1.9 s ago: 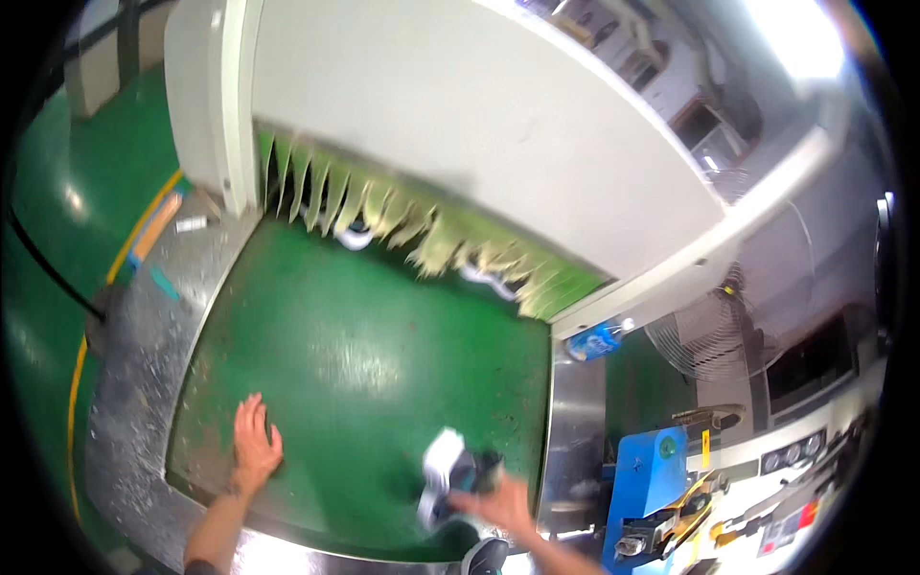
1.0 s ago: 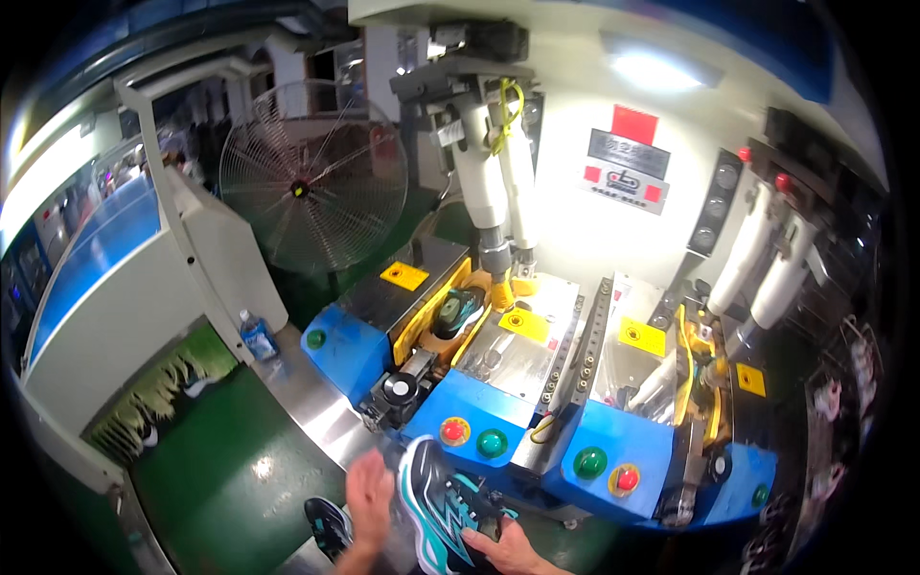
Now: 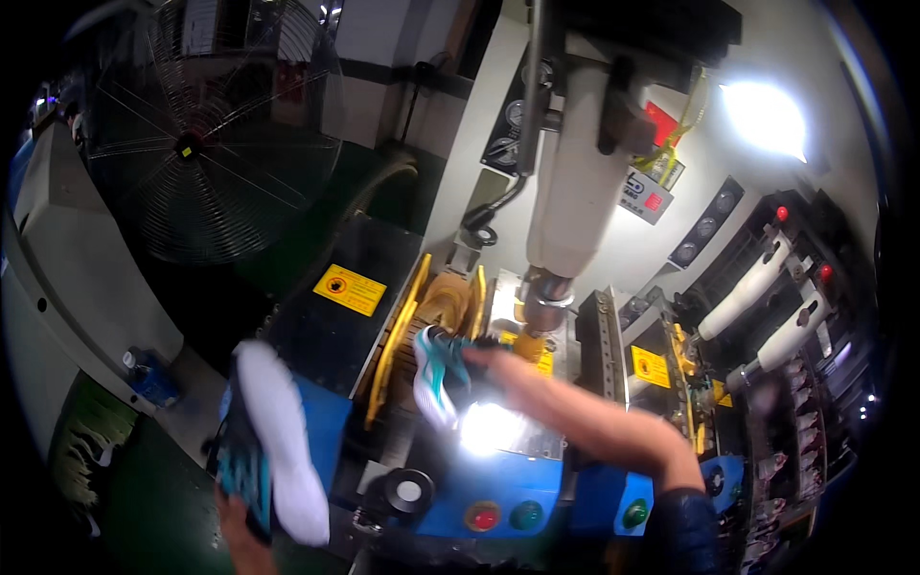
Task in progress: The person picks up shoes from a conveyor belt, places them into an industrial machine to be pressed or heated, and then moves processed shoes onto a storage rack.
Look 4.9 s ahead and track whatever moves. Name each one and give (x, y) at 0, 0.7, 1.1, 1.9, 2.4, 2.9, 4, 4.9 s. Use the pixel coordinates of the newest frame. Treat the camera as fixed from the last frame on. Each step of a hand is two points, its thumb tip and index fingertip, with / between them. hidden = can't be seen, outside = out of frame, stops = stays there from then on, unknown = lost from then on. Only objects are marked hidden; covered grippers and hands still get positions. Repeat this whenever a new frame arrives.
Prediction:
black and teal sneaker: (446, 374) (430, 335) (451, 351) stops
black and teal sneaker: (267, 446) (271, 538) outside hidden hidden hidden hidden hidden
left hand: (242, 495)/(232, 460) outside/(265, 564) outside unknown
right hand: (462, 355)/(454, 363) (413, 353)/(442, 332) (504, 551)/(520, 506) outside outside unknown

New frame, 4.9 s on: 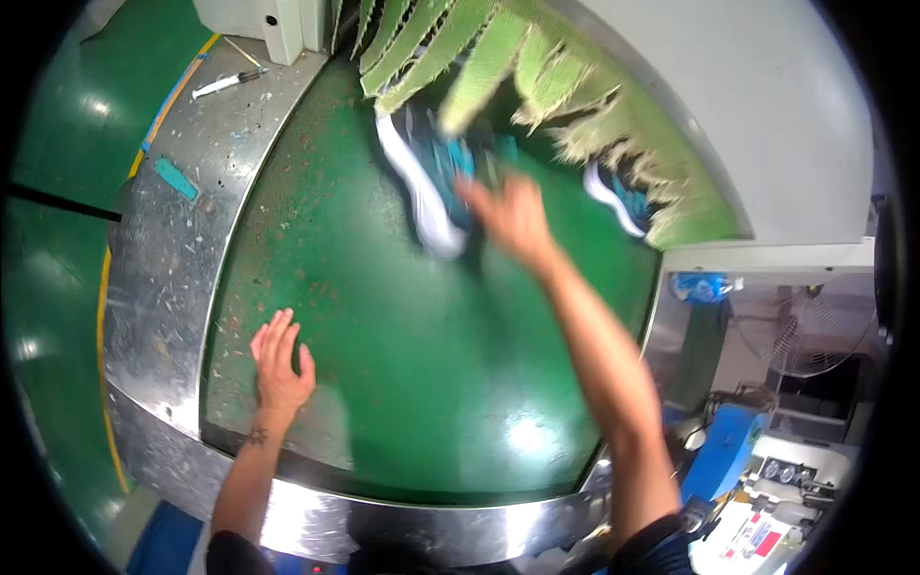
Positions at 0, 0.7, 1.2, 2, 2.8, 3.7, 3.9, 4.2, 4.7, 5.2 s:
black and teal sneaker: (434, 175) (533, 541) outside outside outside outside outside hidden hidden hidden
black and teal sneaker: (618, 198) (618, 198) (618, 198) (618, 198) (618, 198) (618, 198) (618, 198) (618, 198) (609, 246) (533, 501)
black and teal sneaker: hidden outside outside outside outside outside (522, 554) (524, 533) (526, 543) (526, 543)
left hand: (314, 364)/(307, 342) outside outside outside outside outside (485, 542)/(482, 519) (499, 521)/(492, 478) (369, 393)/(360, 361) (418, 402)/(395, 367)
right hand: (457, 217)/(486, 212) outside outside outside outside outside outside (537, 570)/(541, 560) (613, 275)/(629, 229) (530, 521)/(558, 486)

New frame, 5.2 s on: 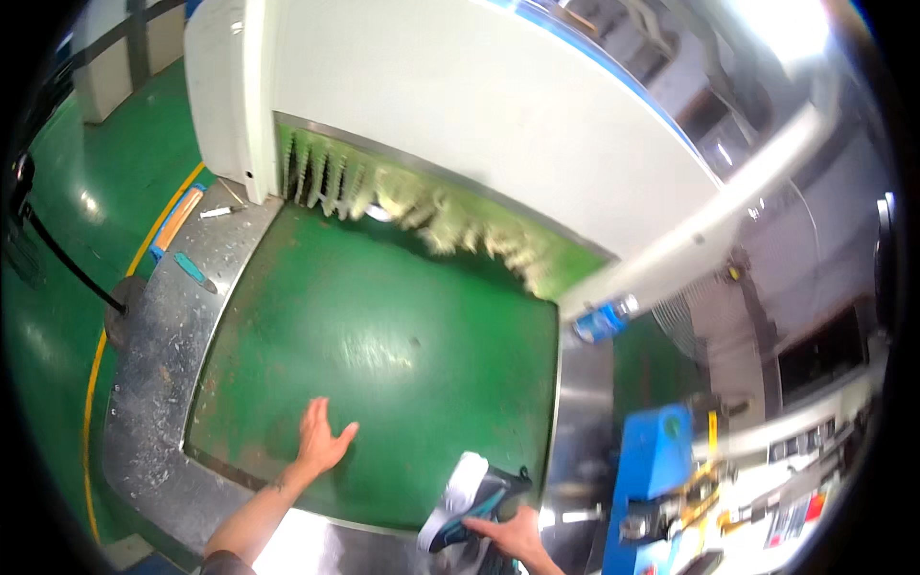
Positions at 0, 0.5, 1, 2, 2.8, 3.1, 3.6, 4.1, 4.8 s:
black and teal sneaker: (694, 480) (694, 480) (694, 480) (514, 407) (568, 523) outside outside outside hidden
black and teal sneaker: (471, 503) outside outside (689, 480) (700, 485) (700, 485) (700, 485) hidden hidden
black and teal sneaker: (496, 562) (496, 562) (496, 562) (496, 562) (496, 562) (496, 562) (496, 562) (479, 569) hidden
left hand: (352, 429)/(332, 404) outside/(520, 565) (657, 532)/(664, 500) (494, 454)/(481, 426) (550, 543)/(540, 518) outside outside (435, 571)/(446, 558) unknown
right hand: (465, 515)/(490, 484) outside outside (689, 475)/(698, 483) outside outside outside outside/(471, 572) unknown

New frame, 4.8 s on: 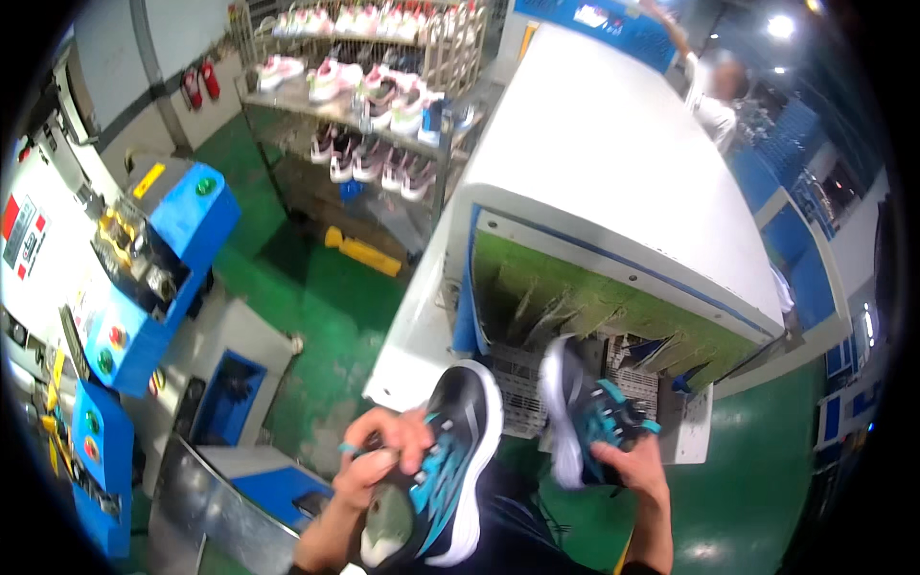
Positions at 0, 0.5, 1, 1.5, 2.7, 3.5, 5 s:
black and teal sneaker: (438, 471) (498, 351) hidden hidden hidden hidden hidden
black and teal sneaker: hidden hidden hidden hidden (69, 282) (155, 224) (219, 447)
black and teal sneaker: (589, 414) (644, 370) hidden hidden hidden hidden hidden
black and teal sneaker: hidden hidden hidden hidden hidden (249, 221) (141, 200)
left hand: (371, 467)/(386, 449) (544, 368)/(551, 335) outside outside outside (176, 225)/(151, 237) (217, 478)/(230, 484)
right hand: (589, 445)/(600, 413) (606, 412)/(621, 393) (258, 553)/(256, 551) unknown

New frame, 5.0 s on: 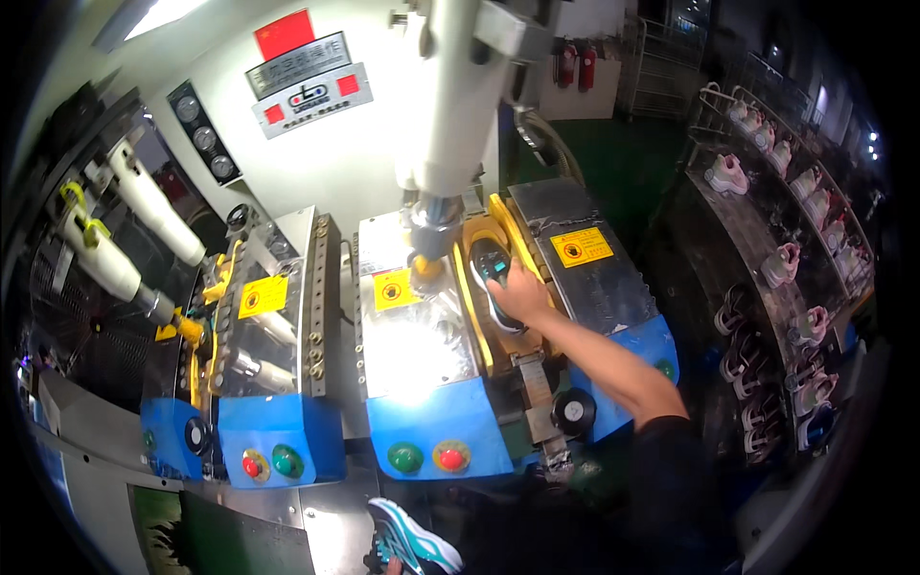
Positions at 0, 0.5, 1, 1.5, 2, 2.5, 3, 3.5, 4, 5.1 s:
black and teal sneaker: (414, 540) (396, 553) outside outside outside outside outside outside outside hidden
black and teal sneaker: hidden (217, 334) (217, 334) (217, 334) (217, 334) (217, 334) (216, 336) outside outside hidden
black and teal sneaker: (496, 282) (511, 266) stops
left hand: (395, 565)/(395, 561) (378, 570)/(368, 558) outside outside outside/(320, 573) (231, 354)/(213, 348) (208, 352)/(211, 352) outside outside unknown
right hand: (489, 289)/(514, 265) (358, 472)/(342, 438) outside outside outside (405, 542)/(405, 531) (368, 523)/(367, 501) outside outside/(379, 566) unknown

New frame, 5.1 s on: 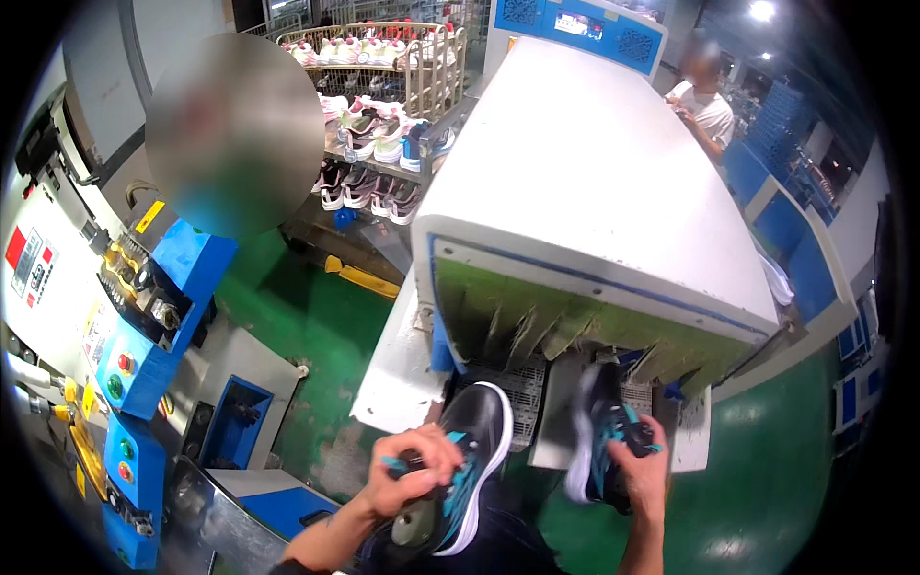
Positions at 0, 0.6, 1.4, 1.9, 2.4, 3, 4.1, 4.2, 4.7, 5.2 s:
black and teal sneaker: (607, 436) (624, 417) hidden hidden hidden hidden hidden hidden hidden hidden
black and teal sneaker: (453, 474) (495, 396) hidden hidden hidden hidden hidden hidden hidden hidden
black and teal sneaker: (115, 285) (115, 285) (115, 285) (115, 285) (115, 285) (115, 285) (146, 297) (144, 308) (223, 513) (228, 485)
black and teal sneaker: hidden hidden hidden hidden (308, 546) (225, 562) (253, 286) (241, 285) (181, 291) (171, 285)
left hand: (438, 475)/(434, 468) (457, 486)/(454, 467) outside outside outside (245, 565)/(242, 557) (153, 321)/(155, 328) (153, 334)/(160, 345) (257, 509)/(273, 514) (246, 517)/(256, 515)
right hand: (604, 448)/(630, 415) (452, 487)/(447, 484) outside unknown

